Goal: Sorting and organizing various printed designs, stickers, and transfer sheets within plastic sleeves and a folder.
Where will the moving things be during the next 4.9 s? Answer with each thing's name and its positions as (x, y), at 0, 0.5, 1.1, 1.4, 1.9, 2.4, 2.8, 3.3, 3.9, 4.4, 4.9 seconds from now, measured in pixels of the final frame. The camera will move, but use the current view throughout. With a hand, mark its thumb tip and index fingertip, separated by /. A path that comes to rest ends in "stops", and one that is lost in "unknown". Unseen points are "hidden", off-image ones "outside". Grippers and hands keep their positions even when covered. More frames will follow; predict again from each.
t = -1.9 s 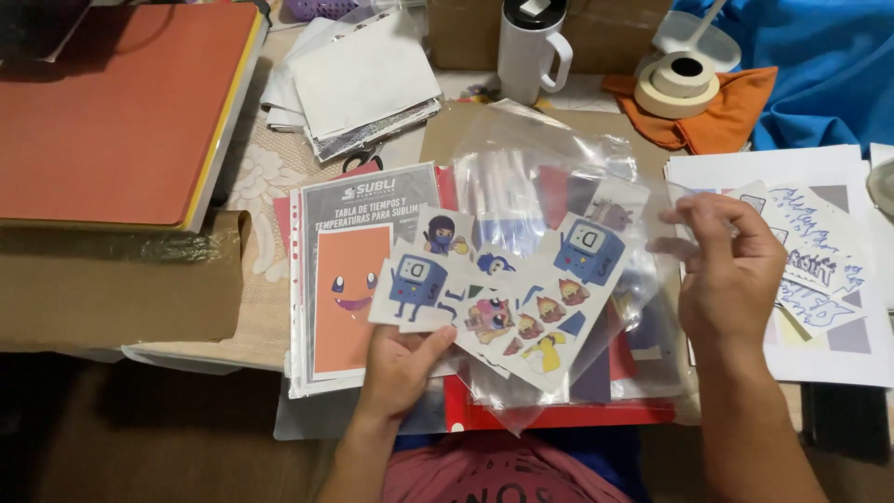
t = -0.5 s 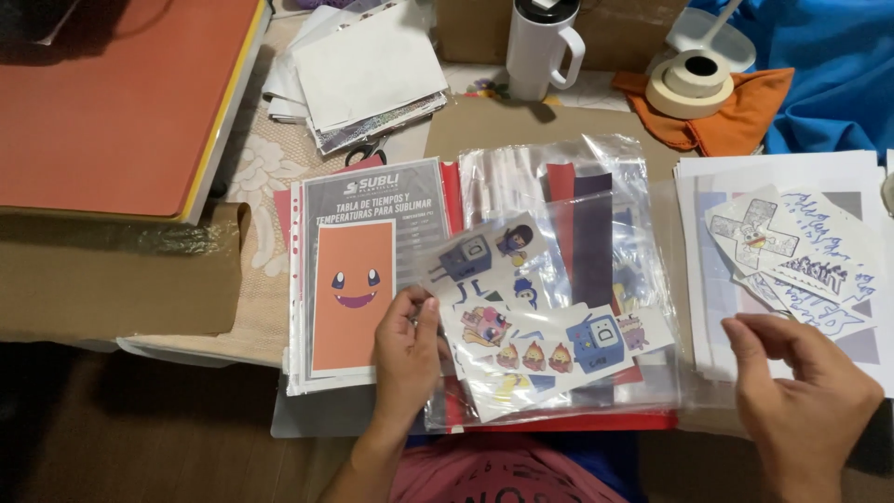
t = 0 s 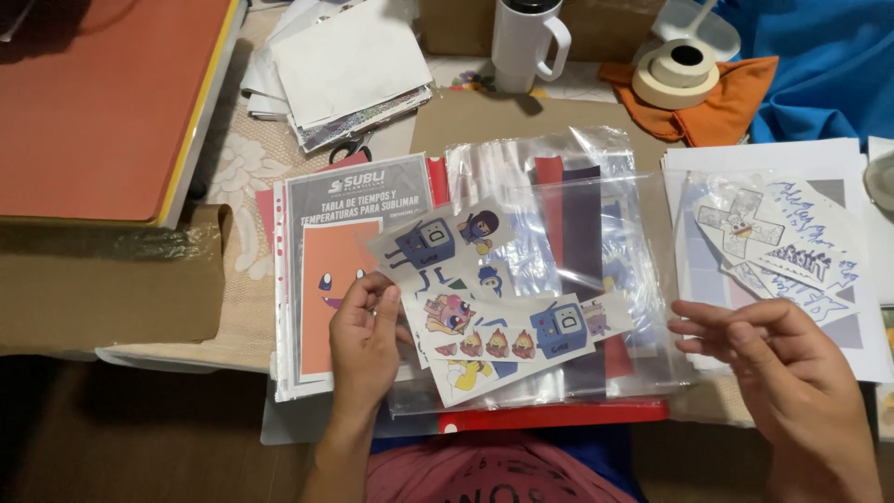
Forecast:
clear plastic bag of cartoon stickers: (531, 293) (545, 306) (545, 318) (545, 320) (543, 322) (550, 324) (552, 318) (577, 323) (588, 323) (597, 334) (598, 330)
left hand: (393, 290)/(400, 290) (384, 287)/(389, 283) (396, 288)/(405, 281) (432, 307)/(420, 281) (423, 303)/(415, 290) (432, 304)/(431, 291) (432, 302)/(434, 285) (455, 312)/(452, 286) (463, 328)/(460, 298) (482, 351)/(494, 308) (462, 340)/(483, 320)
right hand: (737, 322)/(722, 329) (744, 317)/(717, 374) (548, 357)/(535, 347) (550, 315)/(540, 328) (566, 339)/(545, 321) (545, 333)/(509, 305) (529, 353)/(520, 293) (533, 334)/(526, 324) (563, 334)/(543, 311) (574, 365)/(556, 332) (556, 332)/(540, 297)

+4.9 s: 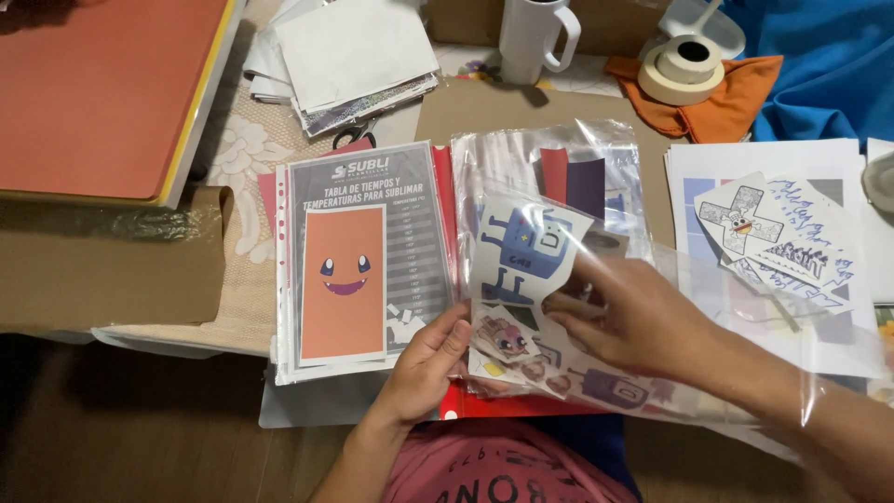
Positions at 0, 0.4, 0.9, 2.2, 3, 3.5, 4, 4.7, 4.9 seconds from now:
clear plastic bag of cartoon stickers: (601, 319) (594, 309) (593, 303) (594, 291) (583, 303) (562, 276) (553, 263) (532, 252) (548, 253)
left hand: (465, 327)/(485, 308) (452, 325)/(476, 304) (434, 321)/(457, 298) (437, 322)/(461, 296) (478, 342)/(487, 306) (441, 328)/(449, 292) (430, 325)/(434, 287) (410, 330)/(407, 287) (418, 333)/(415, 287)
right hand: (560, 319)/(545, 285) (561, 336)/(549, 248) (575, 309)/(568, 296) (579, 299)/(568, 298) (563, 346)/(550, 332) (622, 320)/(600, 194) (604, 305)/(591, 298) (637, 271)/(615, 278) (617, 288)/(581, 293)

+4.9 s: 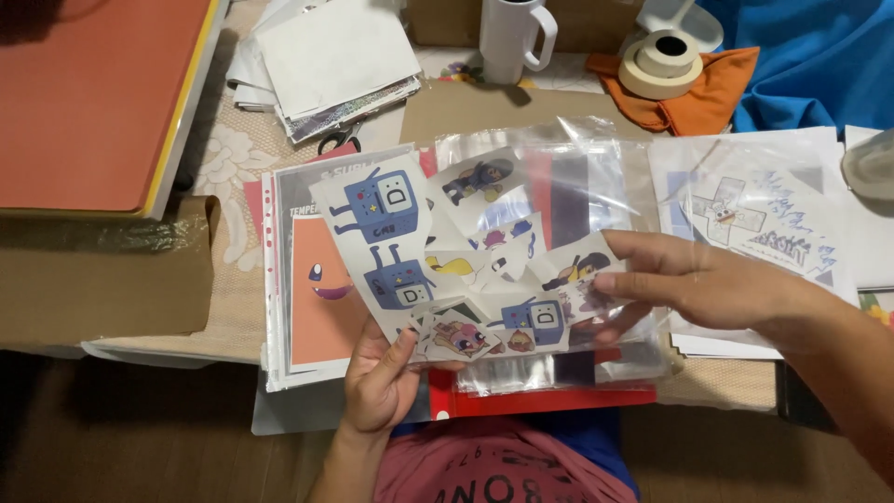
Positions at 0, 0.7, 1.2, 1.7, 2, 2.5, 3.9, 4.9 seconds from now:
clear plastic bag of cartoon stickers: (531, 251) (534, 266) (525, 267) (526, 263) (527, 296) (540, 323) (548, 326) (511, 404)
left hand: (406, 336)/(401, 290) (427, 339)/(429, 292) (439, 335)/(441, 294) (429, 332)/(436, 299) (424, 344)/(406, 309) (442, 341)/(457, 324) (440, 345)/(461, 334) (458, 354)/(451, 302)
right hand: (599, 283)/(565, 290) (574, 302)/(539, 290) (575, 332)/(536, 255) (587, 317)/(557, 219) (593, 371)/(540, 249) (581, 419)/(517, 311) (601, 412)/(531, 276) (552, 459)/(502, 415)

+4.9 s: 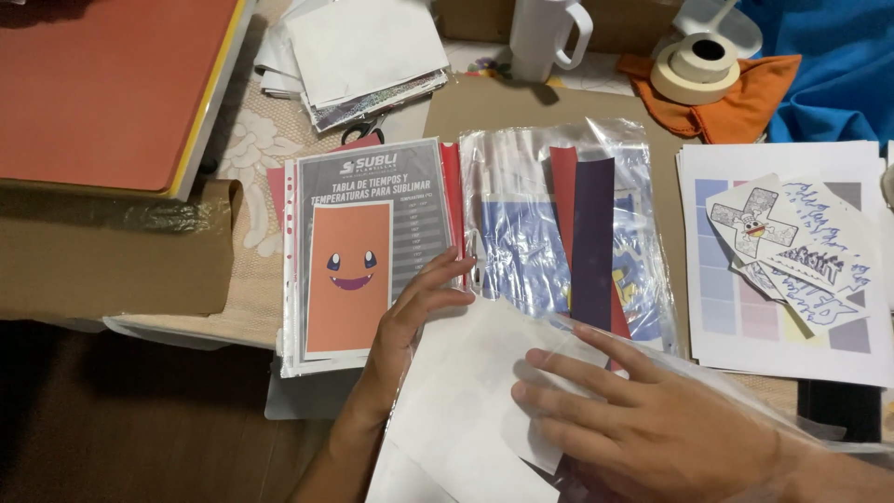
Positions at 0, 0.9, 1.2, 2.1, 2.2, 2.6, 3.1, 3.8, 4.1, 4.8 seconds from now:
clear plastic bag of cartoon stickers: (538, 412) (565, 413) (543, 322) (583, 247) (584, 242) (577, 269) (569, 264) stops
orange cartoon face print: (349, 278) (349, 278) (349, 278) (349, 278) (349, 278) (349, 278) (361, 279) (537, 344) (581, 295) (600, 292)
left hand: (478, 355)/(472, 302) (483, 375)/(494, 325) (428, 332)/(431, 335) (561, 376)/(546, 330) (533, 381)/(515, 338) (404, 387)/(387, 359) (359, 358)/(354, 346) (520, 423)/(522, 420) (528, 425)/(511, 385) (387, 345)/(394, 331)
right hand: (567, 468)/(518, 420) (580, 482)/(514, 349) (617, 342)/(544, 309) (643, 271)/(676, 207) (645, 271)/(684, 210) (624, 293)/(657, 230) (522, 436)/(517, 392) (558, 396)/(542, 346) (601, 346)/(636, 290) (628, 350)/(629, 320)

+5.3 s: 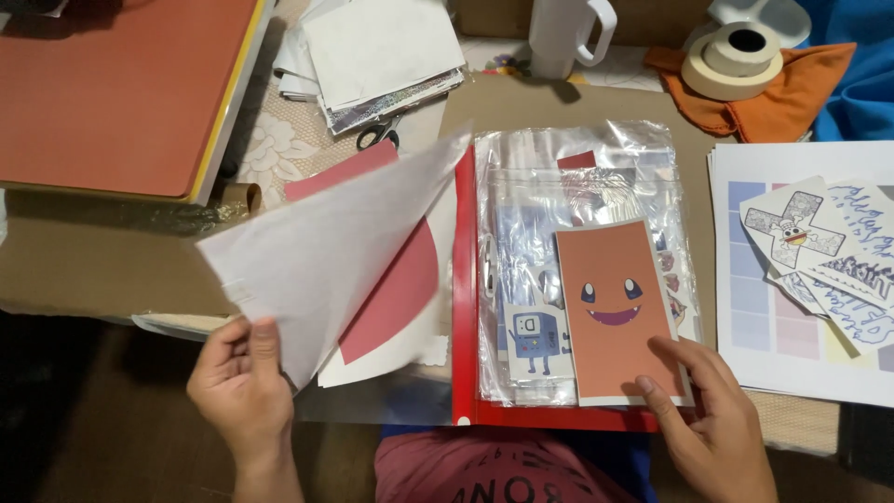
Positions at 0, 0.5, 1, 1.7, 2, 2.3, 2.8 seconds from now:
gray SUBLI chart in plastic sleeve: (328, 251) (274, 209) (354, 223) (296, 229) (356, 270) (376, 273) (373, 280)
stack of pink and white sheets: (384, 272) (384, 272) (381, 269) (397, 275) (415, 285) (415, 288) (410, 331)
left hand: (266, 319)/(258, 323) (280, 350)/(283, 365) (312, 307)/(314, 279) (394, 378)/(370, 334) (396, 385)/(410, 340) (376, 364)/(411, 352) (421, 442)/(395, 368)
right hand: (647, 381)/(654, 344) (628, 385)/(654, 334) (455, 334)/(432, 304) (466, 365)/(456, 349) (472, 381)/(462, 369) (468, 356)/(448, 341) (469, 400)/(457, 383)

